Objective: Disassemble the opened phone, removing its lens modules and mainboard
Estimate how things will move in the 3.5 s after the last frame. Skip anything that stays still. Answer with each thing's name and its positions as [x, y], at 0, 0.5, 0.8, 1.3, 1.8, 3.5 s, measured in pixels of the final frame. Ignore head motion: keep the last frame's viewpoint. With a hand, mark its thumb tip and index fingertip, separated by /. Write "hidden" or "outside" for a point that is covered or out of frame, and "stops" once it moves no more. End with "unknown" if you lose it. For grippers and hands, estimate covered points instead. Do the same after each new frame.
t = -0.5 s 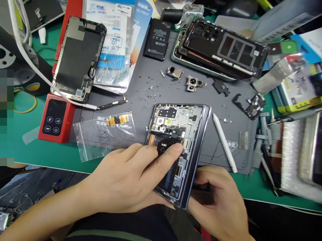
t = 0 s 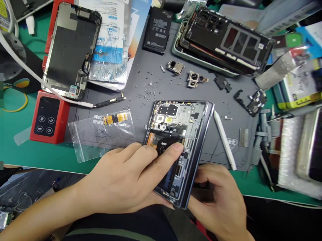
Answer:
opened foldable phone: [180, 151] [180, 151] [179, 150] [177, 150] [176, 149] [193, 147]
left hand: [184, 202]/[175, 147] [168, 184]/[173, 164] [163, 183]/[176, 164] [158, 182]/[176, 164] [161, 183]/[174, 163] [182, 195]/[202, 133]

